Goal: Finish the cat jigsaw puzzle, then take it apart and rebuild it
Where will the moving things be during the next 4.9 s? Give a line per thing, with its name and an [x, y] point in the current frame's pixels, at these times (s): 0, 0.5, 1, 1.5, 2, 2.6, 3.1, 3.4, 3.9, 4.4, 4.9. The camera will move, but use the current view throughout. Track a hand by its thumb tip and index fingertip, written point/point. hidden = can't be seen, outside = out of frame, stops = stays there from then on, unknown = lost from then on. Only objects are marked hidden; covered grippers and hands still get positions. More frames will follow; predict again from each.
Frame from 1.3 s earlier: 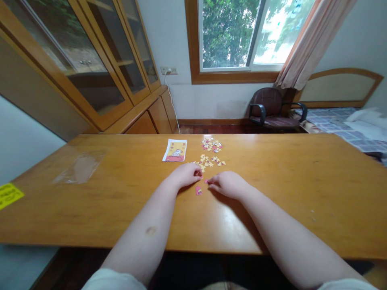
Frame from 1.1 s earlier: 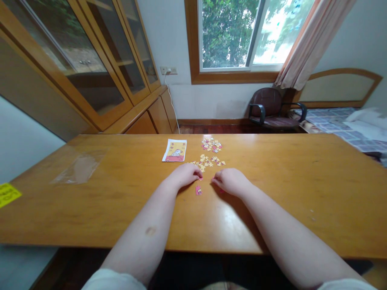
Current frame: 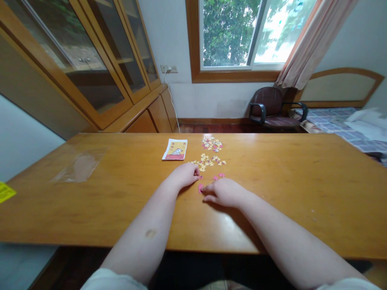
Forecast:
left hand: [198, 178]/[198, 178] [197, 180]/[198, 179] [199, 180]/[200, 180] [197, 182]/[199, 182] [197, 183]/[199, 182] [200, 184]/[200, 182] [198, 174]/[199, 175] [199, 174]/[199, 176] [200, 174]/[200, 176] [198, 179]/[197, 179] [199, 188]/[195, 185]
right hand: [205, 200]/[202, 193] [205, 199]/[201, 191] [206, 199]/[201, 190] [205, 199]/[200, 190] [205, 199]/[201, 190] [207, 188]/[205, 185] [223, 173]/[222, 171] [224, 177]/[221, 177] [221, 182]/[219, 186] [217, 186]/[213, 185] [216, 186]/[212, 186]

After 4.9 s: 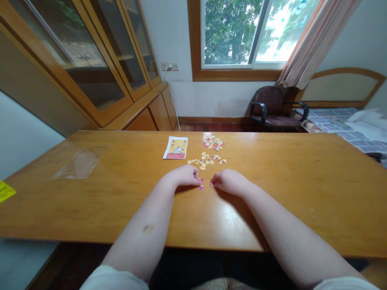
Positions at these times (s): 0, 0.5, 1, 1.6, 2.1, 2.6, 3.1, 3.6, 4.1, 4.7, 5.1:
pink puzzle edge piece: [212, 184] [205, 187] stops
right hand: [216, 184]/[212, 185] [208, 188]/[208, 188] [207, 189]/[208, 188] [209, 191]/[206, 192] [208, 190]/[205, 191] [213, 180]/[212, 180] [227, 172]/[227, 171] [222, 172]/[223, 173] [225, 171]/[223, 173] [227, 172]/[225, 172] [226, 172]/[226, 172]

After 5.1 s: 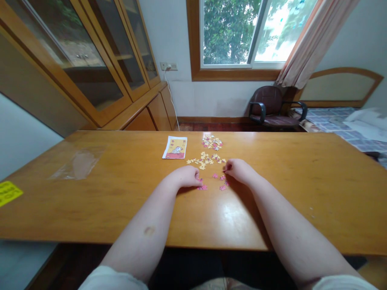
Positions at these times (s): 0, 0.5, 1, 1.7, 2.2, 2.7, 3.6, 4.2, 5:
pink puzzle edge piece: [224, 172] [207, 187] stops
left hand: [201, 187]/[195, 182] [201, 187]/[196, 182] [200, 188]/[196, 182] [201, 187]/[196, 183] [200, 187]/[196, 183] [201, 185]/[196, 181] [200, 190]/[199, 180] [202, 170]/[200, 172] [209, 176]/[210, 176]
right hand: [226, 171]/[226, 171] [207, 187]/[207, 188] [210, 186]/[208, 187] [210, 186]/[209, 187] [211, 184]/[211, 186] [214, 182]/[216, 183] [224, 189]/[224, 186] [231, 178]/[229, 178] [225, 176]/[224, 175]

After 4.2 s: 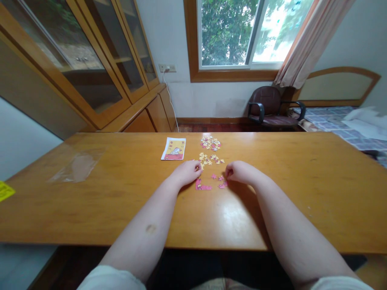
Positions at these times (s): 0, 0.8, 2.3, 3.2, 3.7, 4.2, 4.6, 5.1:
left hand: [201, 171]/[199, 173] [208, 177]/[209, 177] [221, 199]/[219, 195] [220, 199]/[220, 194] [220, 200]/[220, 194] [220, 200]/[219, 195] [219, 195]/[218, 196] [220, 194]/[219, 195]
right hand: [230, 179]/[227, 178] [224, 176]/[223, 175] [225, 180]/[222, 177] [226, 182]/[223, 181] [223, 182]/[220, 182] [224, 183]/[221, 181] [223, 176]/[221, 177] [221, 176]/[219, 175]

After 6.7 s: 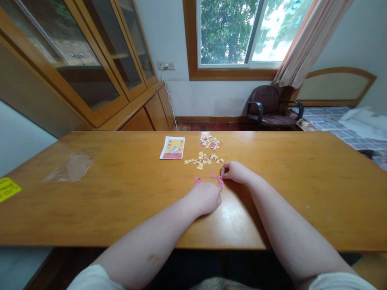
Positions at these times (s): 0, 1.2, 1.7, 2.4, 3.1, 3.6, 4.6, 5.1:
pink puzzle edge piece: [213, 176] [212, 177] [208, 177] [212, 179] [217, 185] stops
left hand: [218, 195]/[219, 194] [209, 179]/[214, 179] [208, 178]/[207, 177] [210, 179]/[212, 180] [215, 184]/[213, 186] [215, 183]/[213, 184] [214, 183]/[214, 184] [217, 185]/[218, 185]
right hand: [222, 179]/[222, 178] [220, 170]/[222, 172] [221, 170]/[223, 173] [220, 181]/[226, 179] [223, 187]/[226, 183] stops

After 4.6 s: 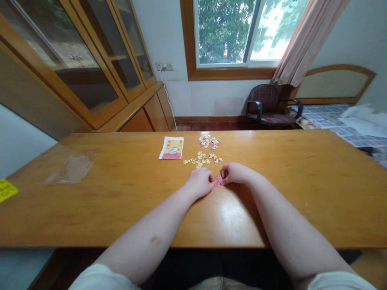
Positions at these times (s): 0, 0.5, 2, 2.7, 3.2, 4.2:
left hand: [213, 182]/[213, 184] [216, 184]/[217, 184] [207, 186]/[206, 186] [209, 186]/[206, 187] [198, 179]/[197, 178] [199, 185]/[198, 179]
right hand: [222, 186]/[224, 180] [222, 186]/[224, 180] [216, 186]/[216, 186] [215, 186]/[215, 185] [218, 178]/[220, 177] [217, 181]/[218, 180]

